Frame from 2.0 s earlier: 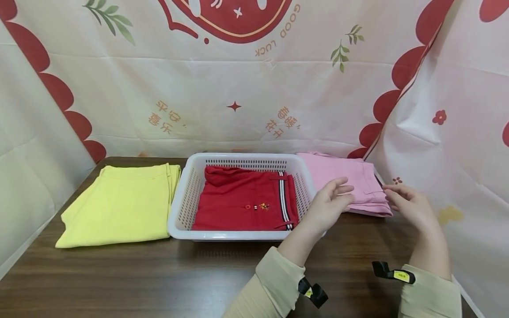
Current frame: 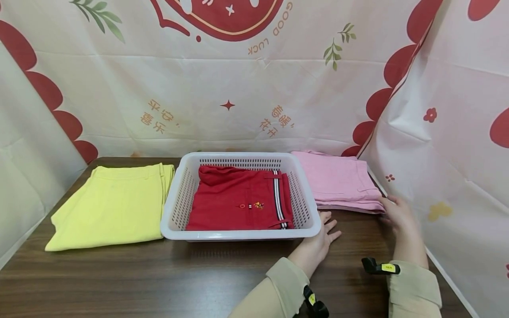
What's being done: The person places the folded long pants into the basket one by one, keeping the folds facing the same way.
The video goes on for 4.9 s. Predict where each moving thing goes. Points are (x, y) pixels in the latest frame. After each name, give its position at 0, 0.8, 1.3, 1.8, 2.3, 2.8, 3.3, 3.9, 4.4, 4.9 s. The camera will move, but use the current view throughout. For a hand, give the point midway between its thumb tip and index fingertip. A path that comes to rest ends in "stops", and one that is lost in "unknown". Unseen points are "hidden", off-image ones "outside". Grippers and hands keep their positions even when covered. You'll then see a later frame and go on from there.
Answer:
folded pink pants: (337, 180) (337, 180) (337, 180) (335, 180) (337, 178) (345, 185) (343, 187) (342, 188) (350, 188) (363, 188)
left hand: (336, 212) (327, 207) (333, 206) (319, 202) (328, 202) (333, 198) (330, 204) (328, 202) unknown
right hand: (392, 196) (389, 193) (387, 191) (376, 191) (379, 193) (393, 200) (395, 195) (390, 199) (399, 193) (414, 188)

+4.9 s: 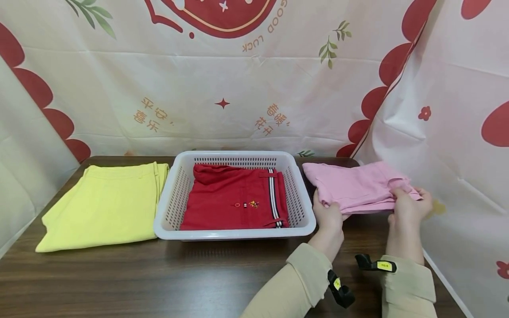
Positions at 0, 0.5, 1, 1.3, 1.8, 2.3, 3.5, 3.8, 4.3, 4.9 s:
folded pink pants: (358, 186) (371, 177) (374, 166) (366, 162) (352, 161) (351, 163) (323, 170) (302, 173) (276, 179) (259, 183)
left hand: (337, 194) (345, 182) (344, 171) (336, 167) (319, 164) (307, 162) (282, 171) (268, 168) (251, 170) (235, 172)
right hand: (408, 187) (424, 179) (432, 172) (424, 167) (408, 164) (404, 165) (382, 162) (366, 160) (338, 166) (316, 169)

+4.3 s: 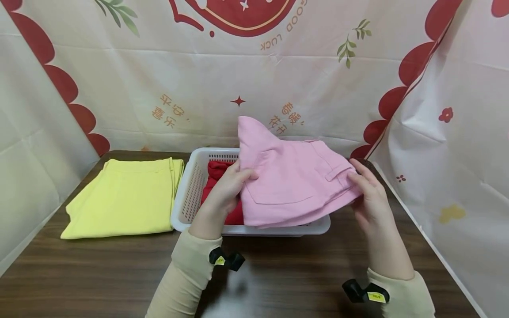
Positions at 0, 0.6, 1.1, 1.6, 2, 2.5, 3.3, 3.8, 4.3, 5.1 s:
folded pink pants: (292, 178) (275, 181) (265, 177) (263, 172) (259, 176) (258, 185) (253, 184) stops
left hand: (267, 167) (252, 169) (241, 165) (236, 161) (229, 165) (230, 180) (225, 181) (224, 185) (223, 187) (226, 194)
right hand: (355, 166) (333, 168) (314, 171) (310, 166) (308, 168) (305, 176) (301, 177) (299, 179) (299, 181) (298, 188)

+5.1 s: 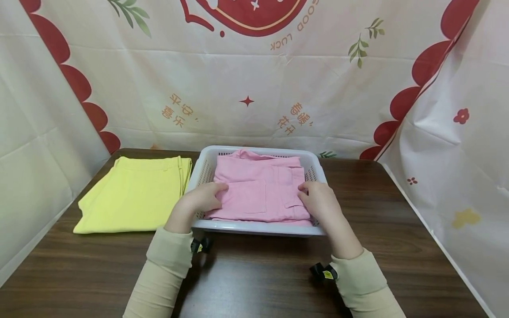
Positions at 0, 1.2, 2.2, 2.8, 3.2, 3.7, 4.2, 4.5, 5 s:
left hand: (232, 194) (235, 195) (246, 194) (245, 197) (247, 198) (246, 197) (253, 185) (259, 182) (259, 180)
right hand: (306, 191) (298, 203) (293, 193) (292, 196) (292, 198) (293, 196) (288, 184) (281, 177) (282, 180)

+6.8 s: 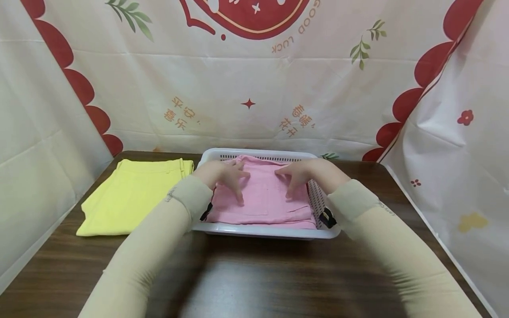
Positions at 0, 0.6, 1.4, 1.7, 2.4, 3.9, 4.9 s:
left hand: (256, 188) (244, 204) (239, 205) (240, 210) (239, 202) (215, 177) (163, 161)
right hand: (288, 184) (295, 201) (299, 212) (301, 212) (302, 209) (272, 186) (242, 183)

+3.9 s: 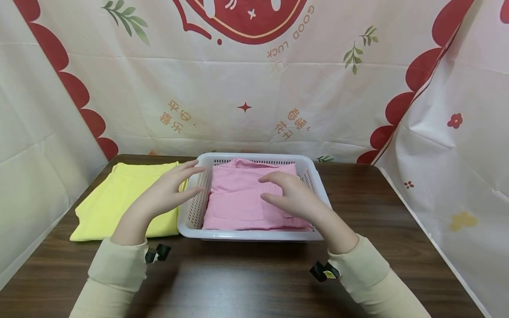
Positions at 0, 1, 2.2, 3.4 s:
left hand: (211, 180) (159, 163) (119, 172) (117, 185)
right hand: (268, 188) (238, 185) (198, 193) (152, 232)

